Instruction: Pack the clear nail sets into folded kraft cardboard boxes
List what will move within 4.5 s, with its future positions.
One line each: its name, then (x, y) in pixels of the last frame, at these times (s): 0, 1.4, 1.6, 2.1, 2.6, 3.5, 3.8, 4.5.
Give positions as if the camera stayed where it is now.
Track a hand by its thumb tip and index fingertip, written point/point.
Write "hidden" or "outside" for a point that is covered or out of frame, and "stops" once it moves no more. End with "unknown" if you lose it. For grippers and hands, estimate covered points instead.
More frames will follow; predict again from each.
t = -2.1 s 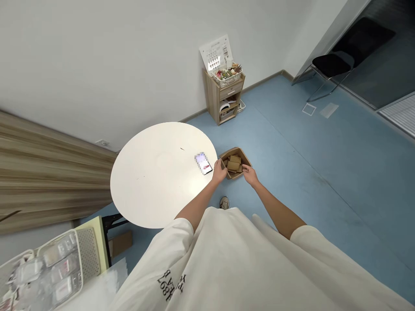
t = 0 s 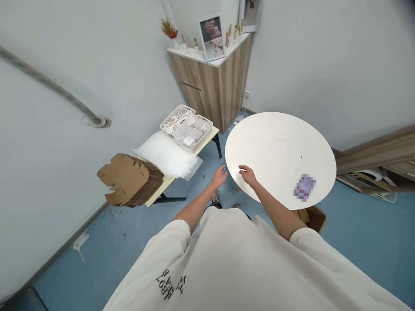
clear plastic hinged case: (189, 141) (189, 141) (189, 142) (192, 138) (195, 142) (252, 164) (262, 170) (262, 170)
left hand: (228, 173)/(226, 166) (174, 154)/(176, 147) (178, 147)/(181, 141) (184, 141)/(185, 136) (184, 144)/(186, 138) (247, 167)/(249, 162) (260, 172)/(262, 166) (257, 170)/(260, 167)
right hand: (241, 172)/(238, 167) (186, 153)/(186, 150) (187, 143)/(189, 139) (189, 138)/(190, 133) (190, 142)/(194, 138) (248, 166)/(254, 165) (264, 173)/(266, 171) (268, 176)/(268, 172)

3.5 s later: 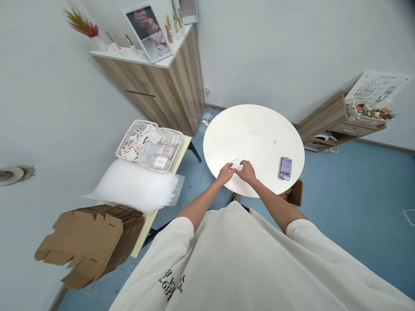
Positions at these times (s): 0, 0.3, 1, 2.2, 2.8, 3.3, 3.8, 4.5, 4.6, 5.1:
clear plastic hinged case: (237, 164) (248, 166) (247, 166) (247, 161) stops
left hand: (234, 170)/(234, 165) (247, 170)/(247, 163) (244, 168)/(245, 164) (245, 159)/(246, 158) (248, 157)/(248, 156) (248, 157)/(247, 156) (247, 159)/(246, 157) (243, 169)/(243, 163) stops
right hand: (235, 169)/(240, 166) (251, 169)/(252, 166) (255, 170)/(253, 166) (256, 161)/(252, 161) (257, 160)/(253, 160) (256, 161)/(252, 161) (256, 163)/(252, 161) (255, 169)/(252, 166) stops

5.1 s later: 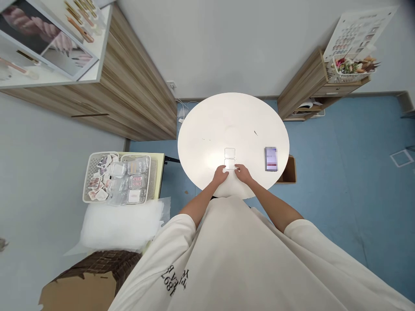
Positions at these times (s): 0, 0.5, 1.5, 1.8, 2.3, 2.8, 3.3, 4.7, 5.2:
card of press-on nails: hidden hidden hidden hidden hidden (94, 188) (85, 191) (225, 161) (231, 164)
left hand: (228, 174)/(226, 167) (216, 174)/(215, 168) (106, 192)/(105, 185) (91, 194)/(89, 189) (92, 191)/(91, 188) (97, 190)/(91, 187) (85, 191)/(79, 186) (222, 166)/(219, 158) (226, 170)/(223, 163)
right hand: (236, 170)/(235, 165) (232, 165)/(228, 161) (120, 183)/(114, 182) (97, 187)/(93, 188) (87, 185)/(85, 186) (86, 186)/(83, 187) (84, 184)/(82, 184) (230, 163)/(231, 162) (237, 166)/(236, 167)

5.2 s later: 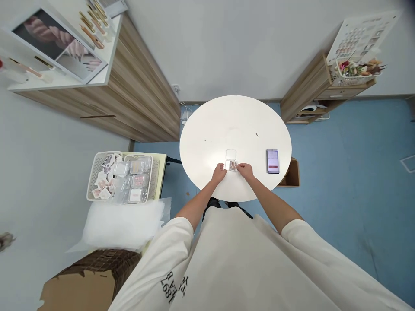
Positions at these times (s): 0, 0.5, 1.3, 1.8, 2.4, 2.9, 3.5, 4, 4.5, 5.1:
clear plastic hinged case: (231, 161) (231, 161) (229, 158) (229, 158) (229, 160) (228, 160) (228, 161) (215, 161) (205, 160) (206, 161)
card of press-on nails: (232, 166) (230, 166) (230, 164) (230, 164) (229, 161) (228, 161) (228, 161) (215, 161) (206, 160) (206, 161)
left hand: (226, 171)/(225, 165) (226, 171)/(224, 165) (225, 158)/(225, 152) (226, 155)/(225, 150) (225, 163)/(225, 159) (226, 175)/(228, 165) (222, 179)/(228, 166) (209, 177)/(214, 165) (199, 177)/(204, 164) (199, 186)/(200, 173)
right hand: (238, 168)/(237, 168) (237, 167)/(234, 167) (238, 156)/(237, 154) (238, 150)/(236, 152) (236, 160)/(235, 158) (234, 173)/(232, 164) (235, 177)/(232, 166) (222, 178)/(218, 167) (210, 177)/(208, 165) (216, 184)/(215, 174)

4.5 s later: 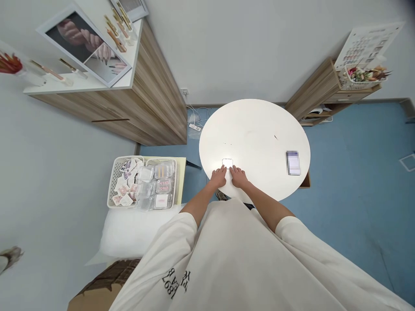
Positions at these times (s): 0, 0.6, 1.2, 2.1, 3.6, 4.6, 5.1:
bubble wrap sheet: (137, 232) (137, 232) (137, 232) (140, 234) (187, 214) (243, 173) (237, 173)
left hand: (224, 179)/(227, 167) (227, 189)/(226, 176) (223, 222)/(216, 209) (163, 249)/(162, 238) (205, 239)/(203, 224) (253, 198)/(249, 189) (249, 193)/(247, 186)
right hand: (234, 179)/(231, 168) (243, 186)/(240, 176) (240, 210)/(234, 200) (181, 244)/(176, 233) (210, 208)/(206, 198) (265, 178)/(265, 171) (260, 185)/(253, 178)

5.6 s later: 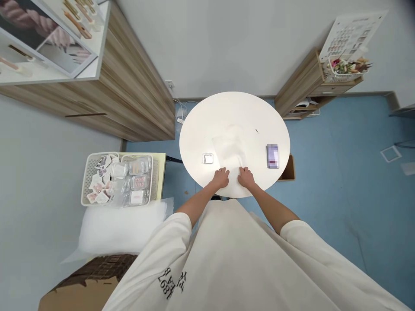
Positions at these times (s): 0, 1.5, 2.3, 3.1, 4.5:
clear plastic hinged case: (208, 158) (221, 159) (234, 161) (233, 159) (236, 169)
card of press-on nails: (208, 158) (221, 159) (234, 161) (233, 159) (236, 169)
left hand: (228, 180)/(230, 174) (218, 165)/(219, 159) (232, 165)/(235, 160) (234, 164)/(232, 160) (233, 174)/(235, 168)
right hand: (240, 176)/(240, 169) (245, 176)/(242, 170) (245, 176)/(242, 173) (244, 165)/(243, 166) (242, 173)/(236, 169)

